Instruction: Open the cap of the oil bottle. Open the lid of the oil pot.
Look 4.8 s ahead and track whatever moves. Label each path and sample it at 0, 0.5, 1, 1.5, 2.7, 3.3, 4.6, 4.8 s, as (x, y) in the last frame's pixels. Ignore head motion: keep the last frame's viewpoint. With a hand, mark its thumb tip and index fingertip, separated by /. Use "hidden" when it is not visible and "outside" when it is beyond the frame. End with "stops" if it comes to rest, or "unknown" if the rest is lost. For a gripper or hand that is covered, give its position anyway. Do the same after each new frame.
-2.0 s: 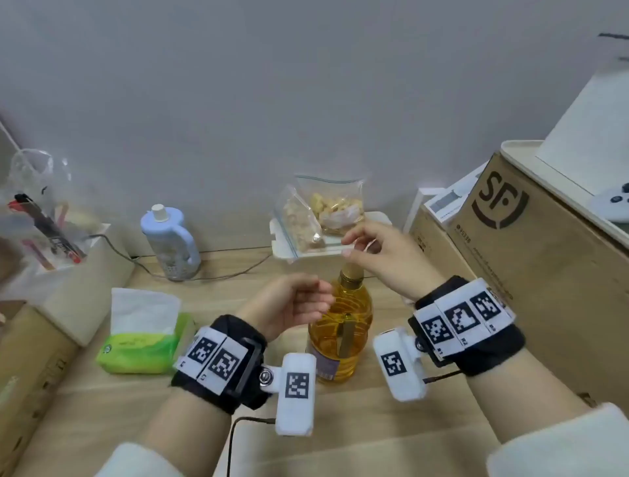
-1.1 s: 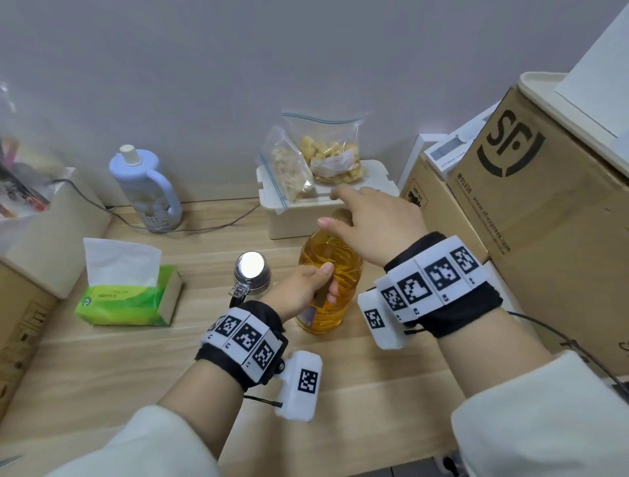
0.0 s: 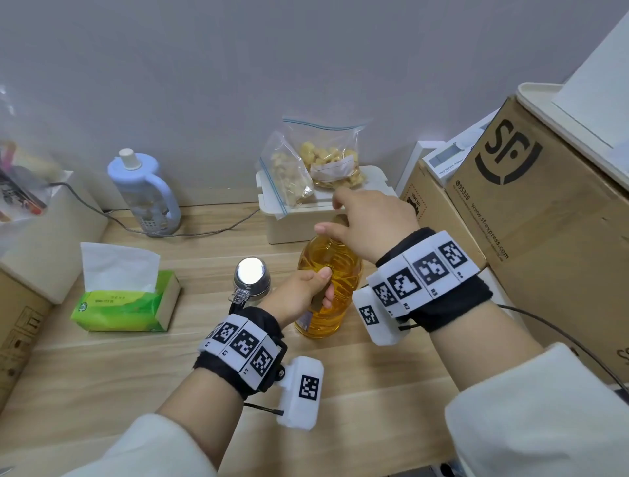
small gold bottle cap: (338, 220) (336, 222) (339, 221) hidden (382, 333) hidden hidden hidden
clear glass oil pot: (253, 292) (253, 292) (253, 292) (253, 292) (253, 292) (253, 292) (209, 286) (213, 290)
steel pot lid with black handle: (251, 274) (251, 274) (251, 274) (251, 274) (251, 274) (251, 274) (221, 246) (226, 247)
left hand: (328, 264)/(333, 296) (330, 266)/(334, 297) (328, 264)/(334, 296) (328, 265)/(334, 297) (328, 266)/(335, 296) (199, 292)/(206, 288) (246, 291)/(211, 260) (244, 295)/(209, 262)
right hand: (316, 220)/(331, 204) (328, 227)/(328, 219) (322, 225)/(326, 211) (320, 218)/(334, 206) (394, 320)/(386, 326) (299, 216)/(286, 222) (186, 259)/(205, 236) (200, 271)/(214, 236)

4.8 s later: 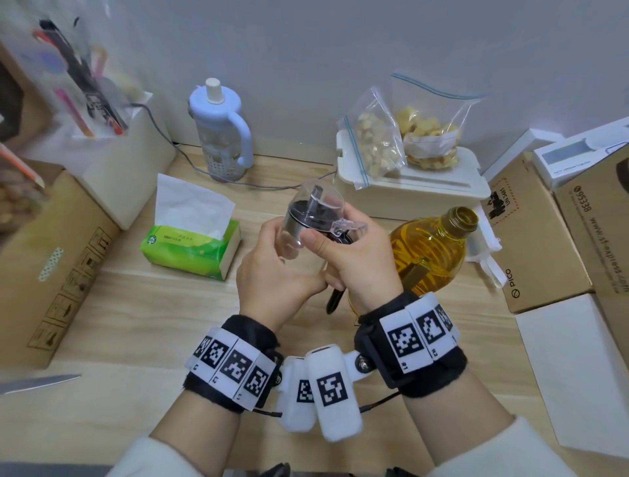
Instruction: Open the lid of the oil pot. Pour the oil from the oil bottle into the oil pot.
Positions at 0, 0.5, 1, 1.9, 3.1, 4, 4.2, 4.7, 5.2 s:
clear glass oil pot: (305, 258) (298, 280) (298, 283) (315, 256) (294, 263) (293, 285) (283, 305) (209, 298) (245, 276)
steel pot lid with black handle: (316, 210) (304, 215) (305, 209) (340, 196) (358, 185) (318, 211) (324, 192) (283, 264) (279, 257)
left hand: (336, 271)/(299, 224) (338, 281)/(302, 232) (332, 296)/(312, 240) (353, 274)/(300, 211) (261, 253)/(278, 242) (319, 313)/(315, 251) (299, 332)/(303, 283) (235, 328)/(224, 280) (270, 296)/(246, 254)
right hand: (299, 235)/(314, 197) (303, 238)/(303, 198) (308, 228)/(298, 193) (289, 217)/(352, 139) (294, 197)/(346, 153) (278, 239)/(322, 186) (294, 210)/(334, 174) (284, 276)/(279, 245) (327, 236)/(310, 223)

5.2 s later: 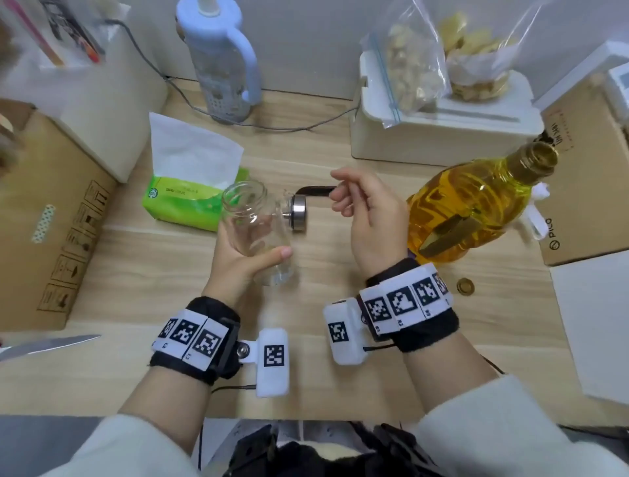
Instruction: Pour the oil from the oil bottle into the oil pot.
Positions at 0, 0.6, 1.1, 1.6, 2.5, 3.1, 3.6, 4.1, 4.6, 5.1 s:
large plastic bottle of yellow oil: (466, 209) (458, 215) (456, 246) (387, 286) (410, 294) stops
clear glass oil pot: (258, 232) (322, 253) (319, 261) (289, 257) (314, 263) stops
left hand: (289, 255)/(258, 207) (354, 282)/(320, 229) (346, 291)/(315, 238) (321, 289)/(288, 232) (335, 298)/(312, 240) (333, 300)/(312, 241) (333, 300)/(313, 240) (331, 298)/(312, 241) (337, 298)/(312, 240) (337, 298)/(313, 239)
right hand: (353, 184)/(333, 168) (448, 227)/(436, 224) (505, 232)/(467, 273) (371, 260)/(420, 287) (369, 270)/(436, 285) (366, 270)/(433, 281) stops

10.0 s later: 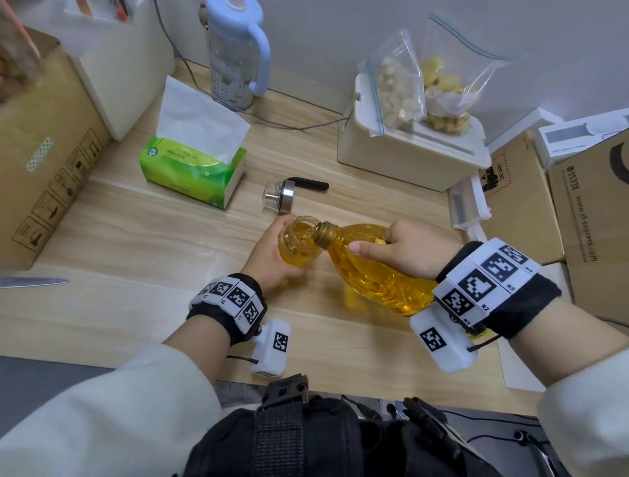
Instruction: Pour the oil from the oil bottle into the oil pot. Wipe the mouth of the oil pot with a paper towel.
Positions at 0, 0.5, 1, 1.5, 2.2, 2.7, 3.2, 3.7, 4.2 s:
large plastic bottle of yellow oil: (379, 268) (377, 268) (399, 201) (413, 184) stops
white paper towel: (200, 121) (200, 121) (200, 121) (200, 121) (178, 118) (182, 199) outside (247, 97) (366, 199)
green tissue pack: (193, 171) (193, 171) (193, 171) (193, 171) (195, 168) (186, 142) (202, 155) (207, 160) (212, 165)
left hand: (312, 274)/(301, 221) (310, 272)/(301, 219) (311, 275)/(299, 218) (311, 274)/(297, 219) (198, 180)/(152, 132) (191, 162)/(168, 135) (197, 168)/(156, 134) (240, 89)/(255, 79) (309, 214)/(312, 155)
right hand: (348, 244)/(402, 255) (353, 243)/(397, 262) (463, 168)/(435, 211) (486, 174)/(497, 184) (193, 143)/(205, 139) (210, 164)/(220, 164) outside (241, 108)/(256, 86) (377, 200)/(367, 169)

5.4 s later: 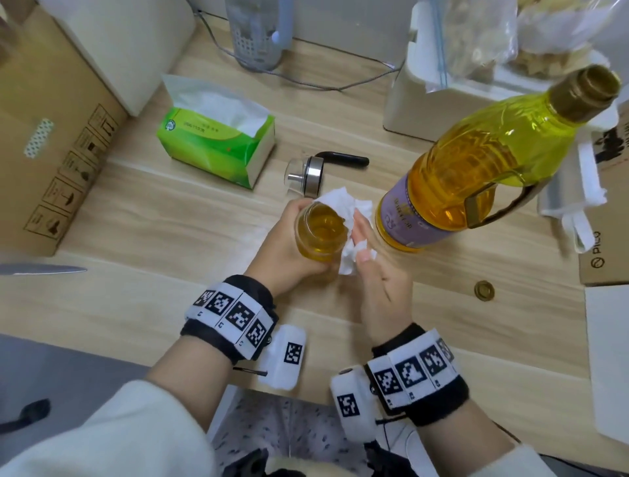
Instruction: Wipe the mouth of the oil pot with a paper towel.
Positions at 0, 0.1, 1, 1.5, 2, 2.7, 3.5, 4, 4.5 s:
clear glass oil pot: (320, 232) (324, 234) (329, 225) (331, 225) (334, 226) (337, 228) (302, 212) (159, 196) (236, 190)
white paper towel: (350, 218) (350, 210) (355, 207) (362, 220) (331, 188) (345, 186) (329, 253) (122, 131) (135, 164)
left hand: (340, 265)/(325, 205) (332, 269)/(318, 208) (350, 266)/(331, 186) (353, 252)/(331, 199) (328, 235)/(330, 216) (346, 260)/(342, 201) (320, 253)/(306, 170) (191, 225)/(154, 136) (254, 226)/(235, 149)
right hand: (361, 249)/(333, 239) (363, 235)/(336, 254) (359, 240)/(336, 235) (362, 252)/(340, 236) (313, 206)/(305, 208) (361, 200)/(336, 208) (332, 225)/(323, 229) (197, 188)/(199, 173) (308, 184)/(301, 153)

